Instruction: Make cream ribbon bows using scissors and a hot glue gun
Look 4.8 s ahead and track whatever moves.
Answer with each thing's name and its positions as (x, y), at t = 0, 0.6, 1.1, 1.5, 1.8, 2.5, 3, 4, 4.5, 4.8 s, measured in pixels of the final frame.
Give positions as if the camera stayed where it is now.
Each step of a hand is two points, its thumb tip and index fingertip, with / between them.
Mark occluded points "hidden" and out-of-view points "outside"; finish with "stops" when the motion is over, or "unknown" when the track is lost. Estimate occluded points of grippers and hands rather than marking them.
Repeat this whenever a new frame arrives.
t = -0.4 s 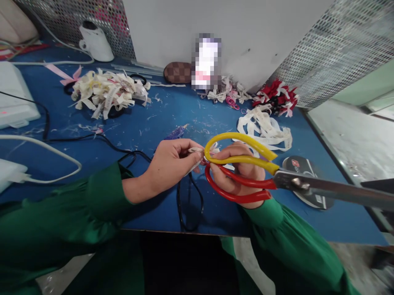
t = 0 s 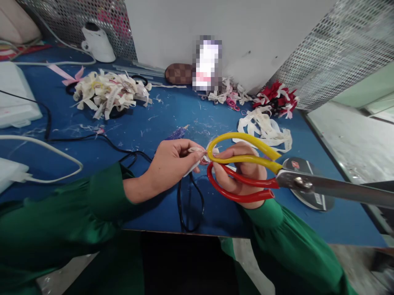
scissors with red and yellow handles: (282, 178) (260, 147) (254, 138) (273, 145) stops
cream ribbon bow: (202, 157) (206, 155) (211, 156) (212, 156) (212, 160) (211, 162) (210, 163) (210, 163) (212, 164) (212, 166)
left hand: (205, 154)/(205, 156) (207, 153)/(206, 155) (208, 157)/(211, 158) (211, 155)/(209, 155) (213, 162)/(209, 161) (213, 156)/(210, 163) (210, 161)/(206, 167) (212, 154)/(208, 163) (212, 163)/(205, 169) (210, 167)/(205, 172)

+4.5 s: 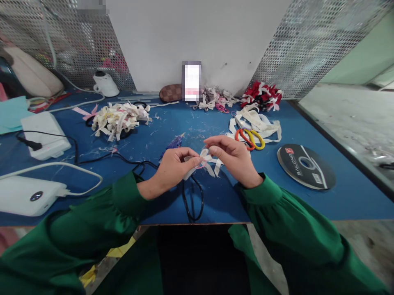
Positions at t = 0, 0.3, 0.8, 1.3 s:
cream ribbon bow: (204, 160) (205, 162) (202, 158) (196, 153)
left hand: (204, 159)/(200, 165) (203, 163)/(201, 168) (204, 156)/(202, 158) (199, 149)/(196, 154)
right hand: (209, 147)/(205, 145) (205, 152)/(207, 158) (230, 133)/(227, 132) (245, 139)/(252, 131)

